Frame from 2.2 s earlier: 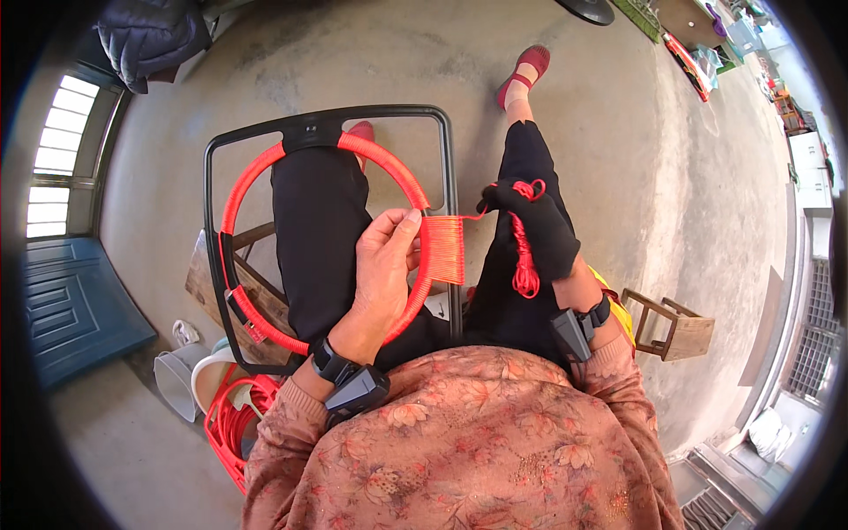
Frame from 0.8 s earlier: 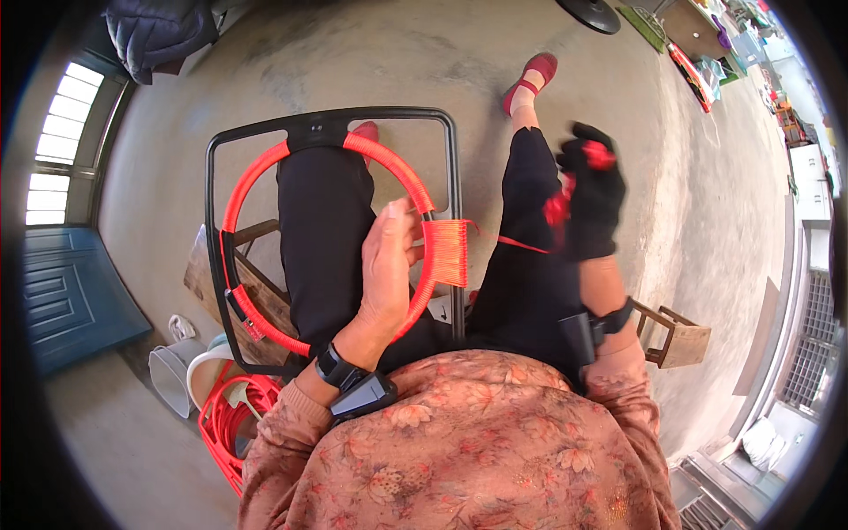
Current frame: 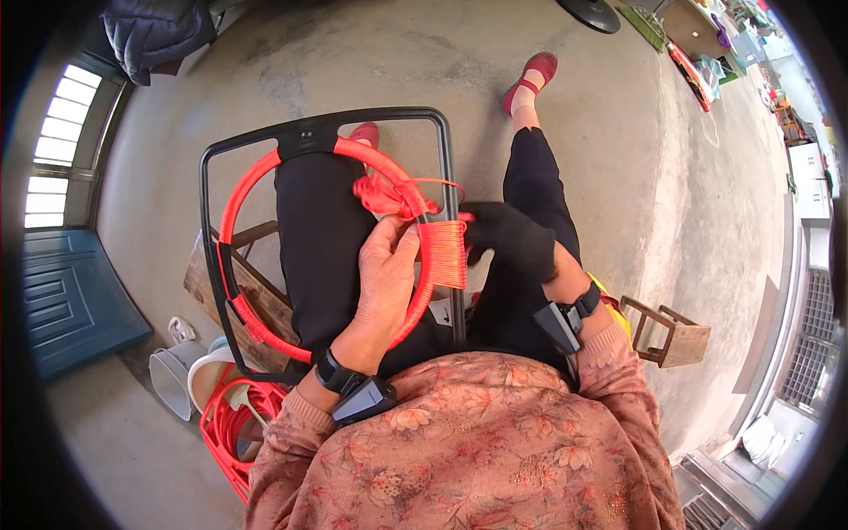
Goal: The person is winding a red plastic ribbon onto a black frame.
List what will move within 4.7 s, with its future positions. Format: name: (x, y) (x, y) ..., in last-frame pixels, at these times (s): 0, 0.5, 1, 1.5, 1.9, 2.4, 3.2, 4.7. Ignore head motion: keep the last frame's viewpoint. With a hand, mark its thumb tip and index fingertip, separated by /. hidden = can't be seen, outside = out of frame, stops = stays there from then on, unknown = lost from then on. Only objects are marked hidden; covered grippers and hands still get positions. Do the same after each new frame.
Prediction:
bundle of red plastic ribbon: (388, 199) (635, 215) (519, 260) (518, 238) (560, 240) (459, 251) (436, 244) (515, 229)
left hand: (418, 225)/(424, 208) (418, 223)/(417, 198) (419, 222)/(415, 202) (425, 226)/(425, 230) (418, 226)/(429, 230) (416, 234)/(423, 224) (413, 247)/(408, 229) (429, 218)/(452, 225)
right hand: (486, 246)/(463, 228) (660, 187)/(643, 182) (495, 244)/(491, 255) (533, 271)/(523, 247) (588, 290)/(584, 257) (441, 266)/(432, 207) (424, 243)/(416, 208) (517, 183)/(517, 204)

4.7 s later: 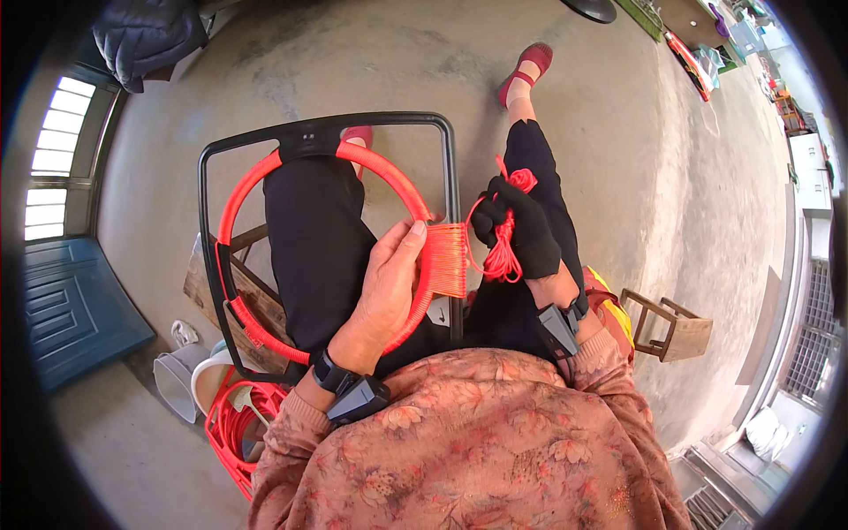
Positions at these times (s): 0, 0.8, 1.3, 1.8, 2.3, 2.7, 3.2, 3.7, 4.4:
bundle of red plastic ribbon: (507, 228) (512, 243) (486, 169) (379, 201) (384, 197) (617, 198) (498, 249) (518, 254) (520, 311)
left hand: (418, 220)/(442, 226) (424, 236)/(432, 244) (405, 232)/(378, 193) (408, 230)/(408, 215) (410, 226)/(413, 214) (405, 222)/(409, 205) (407, 227)/(411, 221) (429, 236)/(434, 230) (441, 258)/(446, 237)
right hand: (508, 181)/(509, 202) (495, 220)/(488, 225) (452, 206)/(430, 175) (462, 233)/(449, 230) (460, 244)/(443, 227) (639, 198)/(623, 182) (479, 225)/(475, 235) (492, 241)/(496, 255) (505, 323)/(495, 319)

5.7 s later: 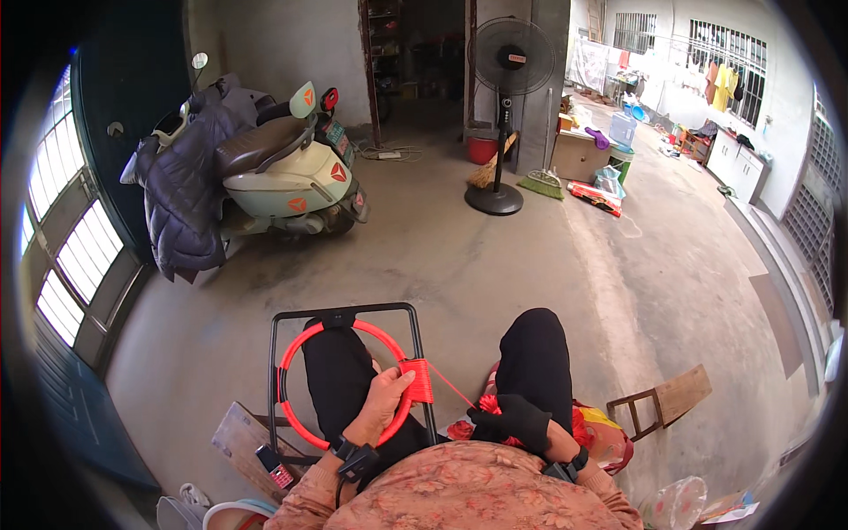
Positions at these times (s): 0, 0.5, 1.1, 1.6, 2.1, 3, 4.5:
black metal frame with red-wrapped ring: (347, 384) (348, 382) (350, 382) (366, 372) (374, 375) (384, 368) (383, 374)
bundle of red plastic ribbon: (488, 409) (501, 410) (500, 414) (543, 408) (490, 389) (487, 393) (487, 416)
left hand: (411, 372)/(416, 374) (404, 364)/(408, 366) (405, 368)/(402, 367) (419, 371)/(413, 366) (433, 379)/(426, 373) (442, 369)/(444, 370) (445, 383)/(449, 381)
right hand: (474, 415)/(477, 419) (480, 413)/(484, 417) (482, 418)/(481, 419) (560, 428)/(555, 411) (465, 374)/(464, 382) (467, 372)/(465, 384) (455, 403)/(455, 364)

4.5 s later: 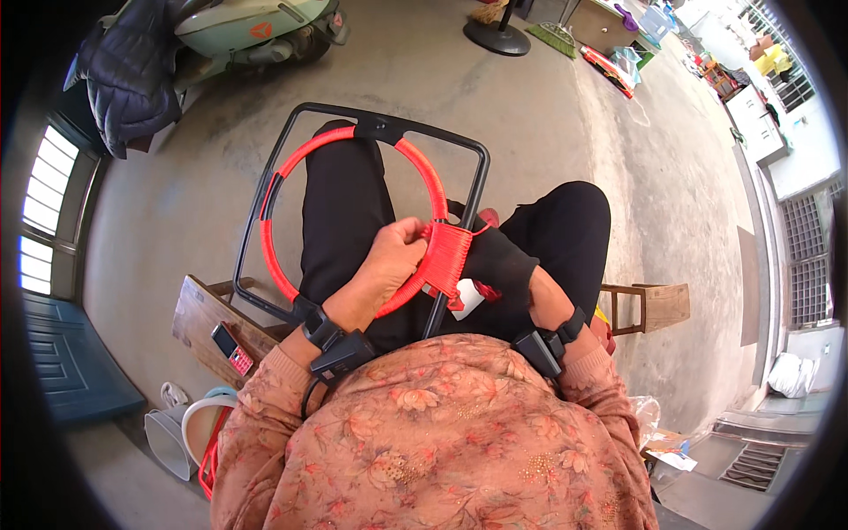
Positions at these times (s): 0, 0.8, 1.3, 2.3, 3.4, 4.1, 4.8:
bundle of red plastic ribbon: (482, 285) (408, 217) (418, 218) (680, 282) (408, 212) (620, 259) (476, 260)
left hand: (434, 236)/(439, 233) (403, 211)/(404, 210) (414, 214)/(411, 214) (438, 232)/(444, 235) (403, 214)/(400, 203) (422, 222)/(422, 220) (423, 232)/(419, 234)
right hand: (445, 264)/(448, 211) (481, 236)/(477, 217) (448, 246)/(432, 237) (676, 281)/(672, 278) (482, 205)/(478, 178) (624, 236)/(623, 228) (463, 235)/(454, 239)

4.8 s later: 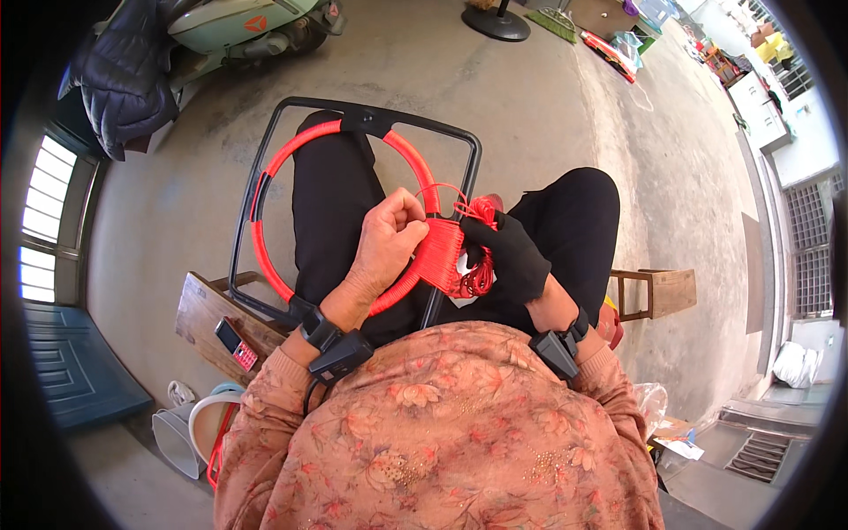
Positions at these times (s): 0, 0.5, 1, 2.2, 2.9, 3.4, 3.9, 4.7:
bundle of red plastic ribbon: (480, 248) (652, 282) (504, 244) (534, 173) (389, 179) (574, 197) (483, 206) (478, 213)
left hand: (425, 221)/(421, 223) (415, 203)/(415, 209) (418, 203)/(425, 206) (398, 190)/(414, 189) (412, 210)/(413, 197) (416, 206)/(421, 199) (421, 205)/(424, 201) (426, 212)/(424, 211)
right hand: (466, 223)/(456, 228) (668, 258)/(660, 248) (493, 217)/(480, 227) (520, 187)/(524, 171) (466, 211)/(457, 204) (604, 206)/(598, 191) (471, 171)/(466, 183) (461, 177)/(457, 190)

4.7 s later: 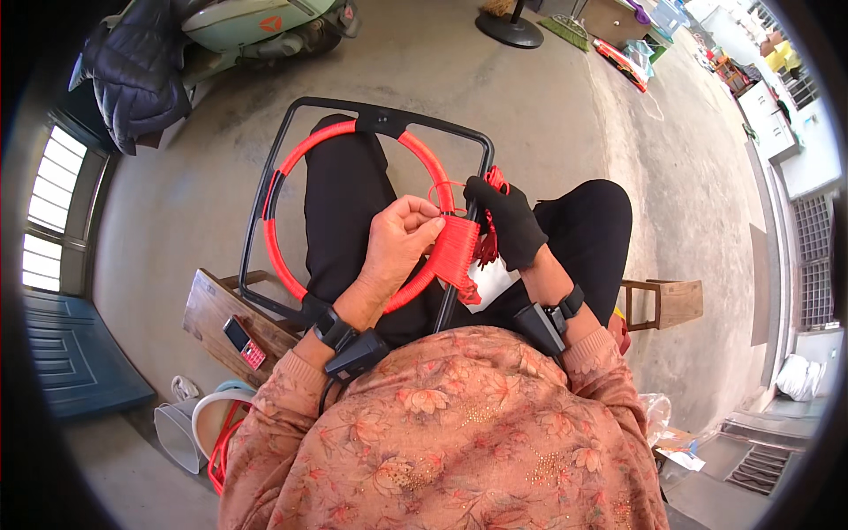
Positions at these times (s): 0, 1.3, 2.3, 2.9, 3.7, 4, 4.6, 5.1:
bundle of red plastic ribbon: (492, 219) (510, 251) (496, 282) (451, 215) (497, 260) (545, 243) (571, 250) (545, 173)
left hand: (440, 217)/(438, 215) (441, 213)/(445, 213) (450, 233)/(455, 233) (432, 216)/(429, 210) (436, 210)/(440, 212) (433, 207)/(438, 211) (434, 197)/(464, 212) (421, 194)/(432, 189)
right hand: (475, 183)/(471, 196) (491, 224)/(487, 239) (453, 261)/(447, 237) (442, 226)/(438, 194) (480, 243)/(476, 247) (557, 207)/(542, 206) (578, 216)/(571, 230) (548, 188)/(550, 167)

